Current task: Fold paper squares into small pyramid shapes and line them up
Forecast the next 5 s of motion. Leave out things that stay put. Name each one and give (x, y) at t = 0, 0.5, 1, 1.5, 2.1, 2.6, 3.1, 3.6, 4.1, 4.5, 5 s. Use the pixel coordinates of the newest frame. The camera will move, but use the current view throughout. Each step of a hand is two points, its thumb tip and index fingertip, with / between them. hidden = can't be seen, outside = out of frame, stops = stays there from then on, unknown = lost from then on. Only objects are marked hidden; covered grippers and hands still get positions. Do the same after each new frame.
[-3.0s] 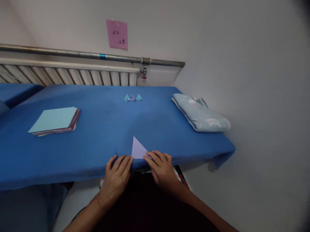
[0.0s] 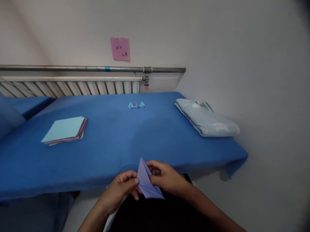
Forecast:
folded lavender paper: (147, 181) (142, 163) (140, 164) (141, 162) (143, 160) (144, 161) (143, 161) (142, 168) (140, 168) (142, 168) (138, 168)
left hand: (141, 178)/(143, 181) (146, 169)/(143, 156) (141, 169)/(140, 156) (138, 166)/(141, 153) (138, 162)/(139, 150) (137, 162)/(140, 152) (138, 163)/(138, 152) (138, 162)/(138, 157) (137, 166)/(137, 155) (137, 163)/(136, 155) (135, 168)/(137, 157)
right hand: (147, 178)/(140, 168) (146, 167)/(143, 168) (145, 163)/(141, 165) (147, 163)/(138, 154) (146, 159)/(140, 149) (147, 158)/(140, 153) (147, 159)/(139, 157) (148, 158)/(140, 155) (146, 161)/(138, 157) (150, 162)/(139, 157) (146, 165)/(137, 158)

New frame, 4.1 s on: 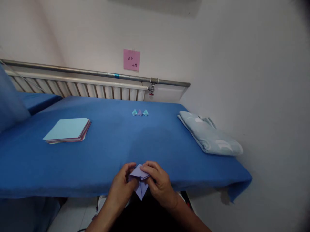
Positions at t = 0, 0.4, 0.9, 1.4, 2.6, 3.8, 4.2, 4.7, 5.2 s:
folded lavender paper: (140, 179) (142, 179) (138, 179) (139, 178) (153, 178) (153, 178) (150, 180) (147, 185) (141, 183)
left hand: (138, 177)/(137, 165) (137, 174)/(136, 164) (134, 179)/(137, 167) (133, 175)/(135, 167) (141, 172)/(143, 170) (140, 174)/(138, 177) (138, 174)/(138, 176) (139, 175)/(138, 177) (139, 186)/(136, 163)
right hand: (147, 173)/(140, 168) (151, 174)/(141, 168) (146, 177)/(139, 168) (148, 174)/(140, 168) (143, 170)/(147, 169) (144, 173)/(147, 163) (144, 174)/(147, 165) (147, 175)/(144, 172) (147, 181)/(136, 175)

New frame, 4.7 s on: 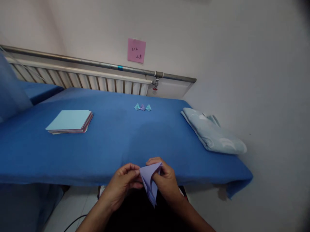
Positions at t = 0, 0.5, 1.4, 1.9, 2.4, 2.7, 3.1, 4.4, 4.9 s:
folded lavender paper: (149, 179) (143, 176) (141, 178) (142, 179) (140, 176) (143, 179) (142, 180) (140, 177) (140, 188)
left hand: (141, 168)/(140, 170) (141, 178)/(139, 156) (136, 176)/(142, 167) (139, 165)/(138, 161) (139, 167)/(133, 157) (142, 174)/(139, 159) (138, 178)/(141, 162) (129, 166)/(127, 174) (138, 173)/(139, 164)
right hand: (149, 168)/(147, 166) (149, 175)/(139, 168) (149, 174)/(140, 171) (151, 174)/(141, 171) (153, 167)/(147, 161) (145, 172)/(145, 171) (149, 168)/(148, 171) (151, 165)/(153, 170) (148, 169)/(150, 173)

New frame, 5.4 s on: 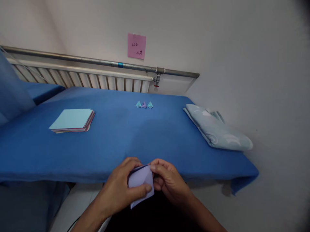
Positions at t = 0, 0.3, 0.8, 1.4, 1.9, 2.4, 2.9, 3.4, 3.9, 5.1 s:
folded lavender paper: (142, 181) (141, 180) (144, 173) (147, 175) (150, 176) (148, 177) (144, 178) (144, 173) (142, 173) (142, 171)
left hand: (147, 184)/(146, 167) (143, 169)/(144, 167) (134, 155)/(145, 162) (142, 167)/(140, 166) (144, 169)/(143, 171) (145, 171)/(143, 174) (144, 168)/(141, 169) (143, 176)/(143, 162) (138, 171)/(140, 158) (135, 169)/(140, 157)
right hand: (150, 166)/(153, 170) (152, 160)/(152, 163) (147, 168)/(144, 158) (146, 165)/(148, 166) (145, 165)/(150, 158) (147, 167)/(147, 168) (148, 169)/(145, 171) (150, 168)/(145, 167) (147, 169)/(143, 166) (145, 166)/(142, 162)

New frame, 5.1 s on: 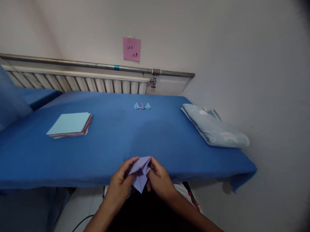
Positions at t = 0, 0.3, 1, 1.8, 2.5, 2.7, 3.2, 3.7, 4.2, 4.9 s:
folded lavender paper: (141, 173) (140, 174) (137, 174) (142, 181) (150, 193) (150, 194) (149, 191) (146, 184) (144, 184) (146, 176)
left hand: (134, 172)/(138, 159) (134, 171)/(136, 161) (131, 173)/(134, 168) (127, 181)/(141, 180) (133, 185)/(145, 183) (133, 183)/(138, 182) (133, 181)/(137, 182) (131, 177)/(133, 178) (134, 176)/(134, 178) (139, 170)/(140, 166)
right hand: (144, 168)/(141, 164) (144, 167)/(140, 164) (140, 168)/(138, 164) (149, 172)/(149, 176) (152, 171)/(154, 175) (152, 170)/(154, 175) (152, 168)/(154, 172) (153, 171)/(153, 176) (150, 169)/(152, 173) (151, 162)/(151, 167)

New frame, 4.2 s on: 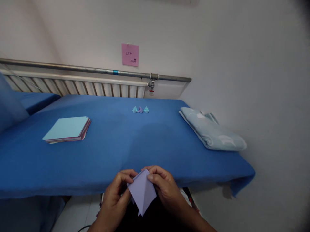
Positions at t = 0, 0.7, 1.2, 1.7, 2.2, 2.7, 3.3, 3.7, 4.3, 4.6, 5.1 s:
folded lavender paper: (142, 191) (145, 182) (139, 172) (142, 170) (143, 175) (146, 170) (141, 169) (141, 168) (144, 172) (144, 169) (144, 169)
left hand: (132, 182)/(132, 185) (137, 175)/(138, 171) (129, 169)/(128, 163) (131, 173)/(129, 164) (136, 169)/(140, 169) (136, 168)/(141, 167) (136, 182)/(144, 177) (135, 178)/(142, 175) (131, 163)/(138, 162) (131, 174)/(142, 172) (138, 170)/(142, 167)
right hand: (148, 174)/(150, 178) (149, 166)/(150, 172) (146, 177)/(149, 153) (147, 168)/(143, 163) (148, 176)/(144, 168) (153, 171)/(149, 169) (156, 180)/(148, 176) (157, 177)/(150, 175) (147, 155)/(141, 150) (143, 154)/(137, 149) (158, 182)/(155, 180)

